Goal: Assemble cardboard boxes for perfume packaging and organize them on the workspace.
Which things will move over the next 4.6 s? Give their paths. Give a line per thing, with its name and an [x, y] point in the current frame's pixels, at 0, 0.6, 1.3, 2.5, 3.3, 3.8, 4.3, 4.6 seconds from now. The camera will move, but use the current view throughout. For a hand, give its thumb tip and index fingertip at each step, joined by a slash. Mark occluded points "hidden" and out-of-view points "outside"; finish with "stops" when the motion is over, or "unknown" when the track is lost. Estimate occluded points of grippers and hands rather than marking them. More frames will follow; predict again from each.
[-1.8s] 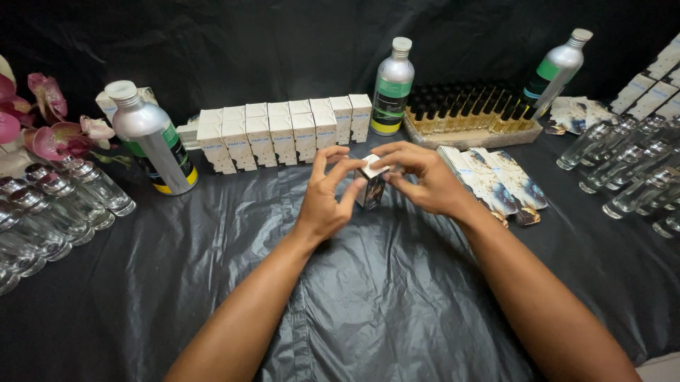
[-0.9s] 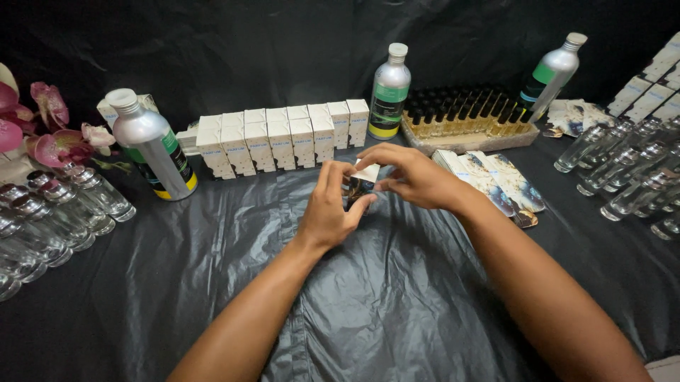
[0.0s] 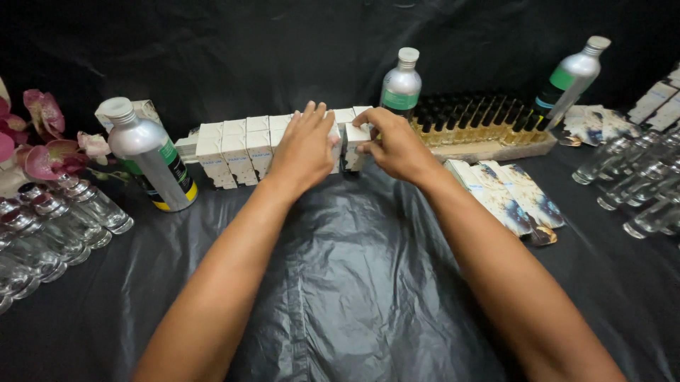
white patterned perfume box: [356, 146] [347, 149] [349, 148] [343, 142] stops
white patterned perfume box: [534, 196] [534, 196] [534, 196] [532, 194] [527, 140] [393, 177] [382, 158] [385, 162]
left hand: [335, 137]/[333, 114] [340, 148]/[335, 122] [345, 144]/[340, 116] [515, 202]/[511, 198] [564, 156]/[509, 134] [407, 174]/[395, 159] [376, 168]/[370, 147] [384, 158]/[378, 152]
right hand: [360, 148]/[357, 124] [353, 143]/[350, 130] [363, 143]/[360, 123] [525, 203]/[541, 193] [525, 185]/[532, 146] [397, 183]/[410, 109] [379, 162]/[389, 149] [397, 156]/[403, 146]

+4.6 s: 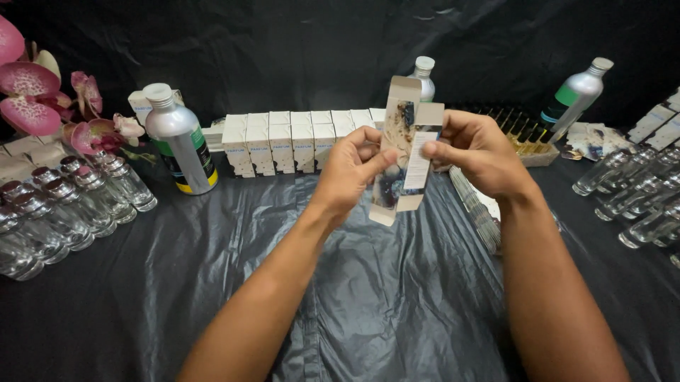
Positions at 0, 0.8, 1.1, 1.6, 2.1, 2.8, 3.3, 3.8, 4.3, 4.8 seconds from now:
white patterned perfume box: [406, 151] [388, 149] [392, 137] [403, 172] [410, 187] [409, 185] [409, 185] [410, 186] [412, 186] [395, 154]
left hand: [404, 149]/[398, 144] [381, 145]/[372, 126] [409, 155]/[380, 118] [407, 195]/[400, 159] [415, 204]/[411, 168] [412, 200]/[408, 167] [412, 201]/[408, 168] [414, 202]/[409, 169] [413, 203]/[410, 171] [404, 161]/[356, 127]
right hand: [416, 147]/[422, 138] [414, 145]/[436, 87] [403, 153]/[409, 132] [451, 90]/[422, 114] [416, 136]/[414, 130] [423, 139]/[416, 127] [417, 141]/[414, 131] [419, 140]/[415, 129] [423, 149]/[417, 119] [405, 184]/[401, 146]

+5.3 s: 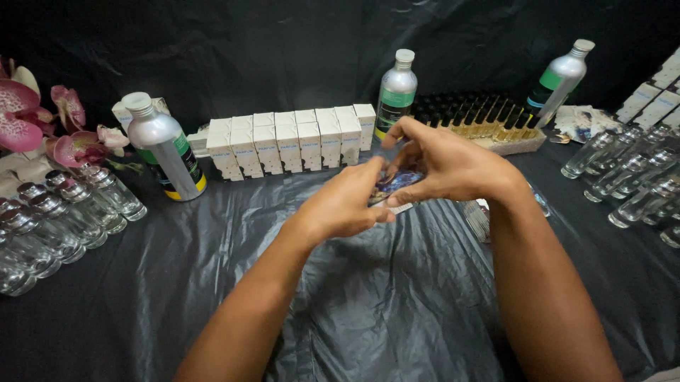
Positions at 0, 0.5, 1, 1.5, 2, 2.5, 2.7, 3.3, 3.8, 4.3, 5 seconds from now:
white patterned perfume box: [394, 188] [384, 181] [389, 189] [389, 189] [389, 189] [389, 189] [389, 189] [394, 183] [385, 166] [386, 175] [384, 176]
left hand: [391, 216]/[389, 174] [396, 204]/[387, 161] [404, 198]/[393, 162] [403, 201]/[394, 166] [403, 203]/[392, 167] [401, 203]/[391, 170] [404, 204]/[392, 171] [406, 200]/[389, 138] [397, 178]/[377, 111] [400, 181]/[390, 140] [397, 179]/[372, 126]
right hand: [387, 209]/[385, 152] [397, 118]/[394, 120] [395, 141]/[392, 131] [399, 141]/[393, 132] [397, 142]/[394, 132] [402, 141]/[394, 134] [393, 139]/[393, 133] [408, 135]/[401, 116] [408, 128]/[401, 118] [416, 103]/[407, 80] [396, 141]/[393, 129]

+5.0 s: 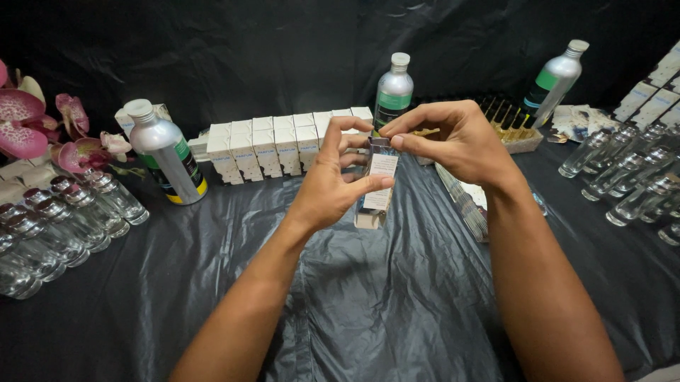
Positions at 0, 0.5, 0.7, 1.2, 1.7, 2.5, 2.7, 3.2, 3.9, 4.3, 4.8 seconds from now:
white patterned perfume box: [379, 177] [376, 171] [368, 157] [416, 176] [475, 152] [480, 149] [470, 153] [400, 176] [372, 196] stops
small black-capped perfume bottle: hidden hidden hidden hidden hidden [508, 128] [508, 105] [421, 124] [373, 178] hidden hidden
left hand: [392, 181]/[367, 129] [390, 166]/[371, 132] [372, 145]/[330, 123] [411, 206]/[410, 160] [483, 168]/[464, 145] [485, 160]/[478, 138] [476, 165]/[468, 141] [406, 190]/[396, 167] [381, 207]/[370, 181] [379, 208]/[369, 183] [377, 211]/[361, 171]
right hand: [391, 143]/[387, 131] [387, 162]/[397, 124] [388, 184]/[385, 135] [411, 180]/[413, 121] [504, 103]/[509, 103] [507, 122]/[510, 115] [513, 95]/[519, 86] [434, 108]/[433, 93] [370, 184]/[371, 180] [373, 189]/[368, 186] [372, 178]/[368, 170]

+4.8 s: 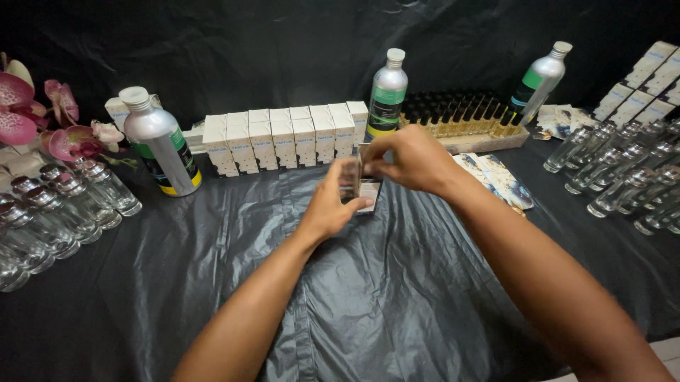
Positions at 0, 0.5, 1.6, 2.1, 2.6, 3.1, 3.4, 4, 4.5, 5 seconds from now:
white patterned perfume box: [368, 190] [368, 188] [366, 188] [367, 188] [380, 169] [366, 133] stops
left hand: [374, 201]/[357, 163] [372, 192]/[364, 160] [367, 186]/[360, 172] [381, 200]/[369, 163] [362, 166]/[363, 143] [349, 138]/[351, 110] [347, 138]/[348, 114] [350, 139]/[348, 118] [362, 133]/[356, 108] [361, 136]/[356, 106]
right hand: [369, 168]/[365, 161] [382, 187]/[372, 168] [370, 179]/[373, 174] [367, 189]/[372, 167] [383, 172]/[384, 153] [369, 133]/[370, 115] [366, 130]/[365, 117] [368, 137]/[365, 113] [364, 141]/[360, 108] [365, 139]/[362, 104]

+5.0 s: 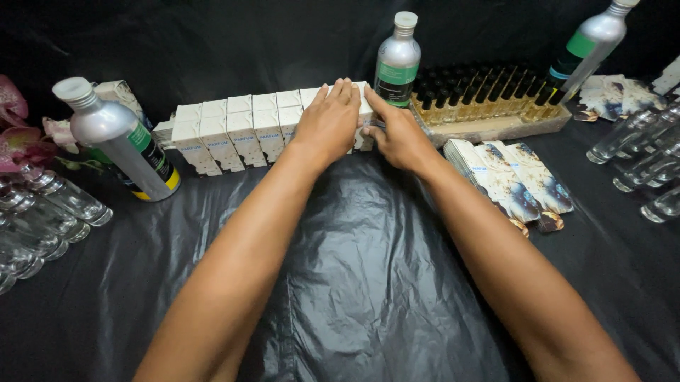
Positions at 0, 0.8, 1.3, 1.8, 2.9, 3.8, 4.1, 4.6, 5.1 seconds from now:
flat patterned perfume carton: [542, 177] [528, 181] [537, 170] [554, 135] [331, 157] [340, 150] [339, 145] stops
left hand: [362, 123]/[356, 87] [511, 174]/[511, 170] [514, 183]/[515, 177] [584, 121]/[526, 113] [353, 161]/[339, 133] [343, 145]/[332, 134] [326, 139]/[325, 135] [318, 134]/[322, 125] [322, 134]/[311, 141]
right hand: [366, 128]/[362, 84] [536, 169]/[542, 160] [535, 184]/[551, 171] [561, 138]/[572, 126] [344, 163]/[352, 87] [365, 130]/[371, 119] [356, 125]/[376, 123] [360, 121]/[369, 114] [357, 124]/[375, 94]

